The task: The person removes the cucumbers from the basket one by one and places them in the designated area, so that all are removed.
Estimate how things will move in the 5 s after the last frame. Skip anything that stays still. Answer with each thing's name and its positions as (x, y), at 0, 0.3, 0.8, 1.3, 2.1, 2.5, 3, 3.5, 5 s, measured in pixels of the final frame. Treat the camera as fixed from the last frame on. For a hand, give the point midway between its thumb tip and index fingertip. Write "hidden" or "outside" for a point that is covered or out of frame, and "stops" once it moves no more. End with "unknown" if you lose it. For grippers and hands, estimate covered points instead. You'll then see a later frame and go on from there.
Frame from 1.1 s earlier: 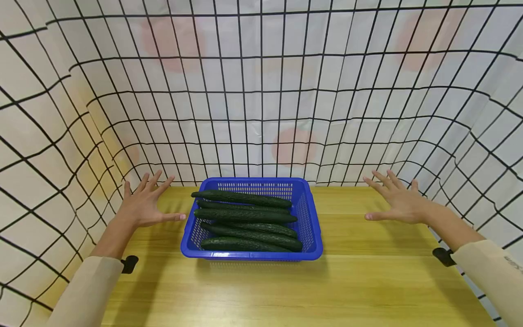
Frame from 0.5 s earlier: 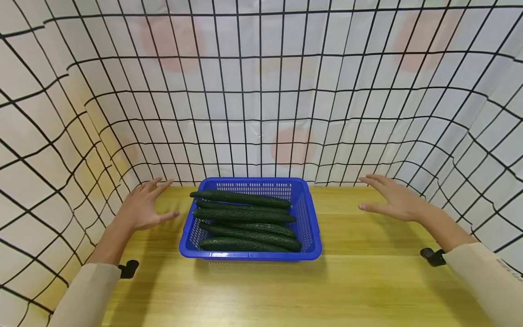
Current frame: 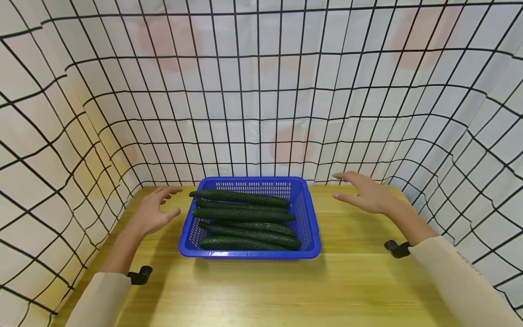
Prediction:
long dark green cucumber: (241, 197) (241, 197) (241, 197) (241, 197) (241, 197) (240, 197) (239, 197) (244, 188) (332, 181)
left hand: (184, 199) (190, 203) (196, 204) (198, 204) stops
right hand: (337, 185) (317, 182) (286, 181) (262, 182) (250, 194) (249, 197) (247, 197) (249, 187) (335, 180)

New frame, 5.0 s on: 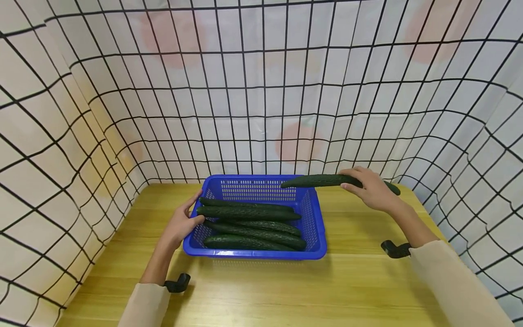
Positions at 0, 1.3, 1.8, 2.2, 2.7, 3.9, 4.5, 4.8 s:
long dark green cucumber: (340, 180) (367, 204) stops
right hand: (343, 179) (363, 202) (360, 202) (357, 194) (333, 175) (262, 186) (254, 203) (255, 209)

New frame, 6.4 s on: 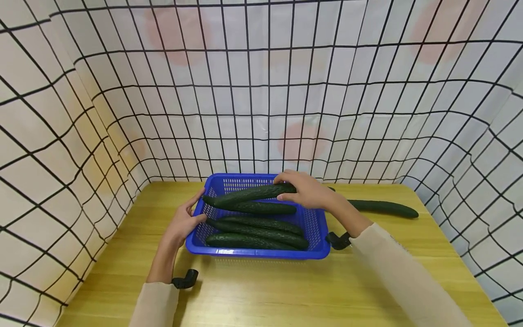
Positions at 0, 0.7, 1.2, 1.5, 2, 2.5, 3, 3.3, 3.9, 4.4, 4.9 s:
long dark green cucumber: (272, 191) (318, 186) (356, 190) (376, 194) (387, 208) (377, 214) (373, 217) stops
right hand: (278, 191) (323, 187) (358, 190) (380, 195) (389, 208) (375, 214) (372, 212) (368, 201) (334, 185) (303, 180) (275, 181)

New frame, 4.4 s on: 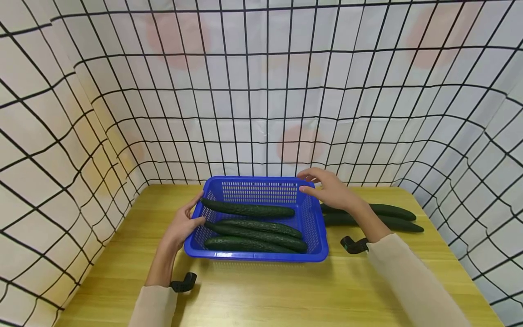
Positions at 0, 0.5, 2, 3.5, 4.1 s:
long dark green cucumber: (248, 211) (248, 211) (248, 209) (327, 189) (368, 200)
right hand: (301, 182) (274, 183) (253, 208) (328, 188) (370, 199)

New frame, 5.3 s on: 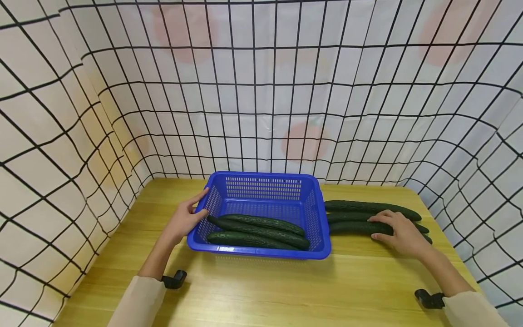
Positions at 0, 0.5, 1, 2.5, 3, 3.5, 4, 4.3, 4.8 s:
shorter dark green cucumber: (264, 222) (264, 222) (264, 222) (264, 222) (264, 221) (264, 221) (261, 201) (270, 190) (304, 191)
right hand: (372, 228) (369, 219) (343, 196) (259, 207) (263, 221) (263, 220) (262, 202) (271, 191) (304, 191)

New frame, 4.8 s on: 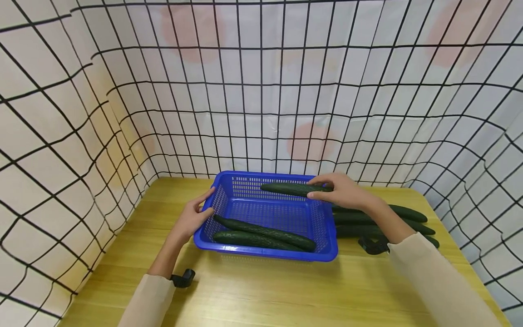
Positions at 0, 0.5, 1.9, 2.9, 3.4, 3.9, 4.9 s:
shorter dark green cucumber: (311, 191) (348, 198) (393, 239) (391, 251) stops
right hand: (310, 191) (348, 198) (391, 238) (386, 238) (355, 206) (312, 202) (273, 227)

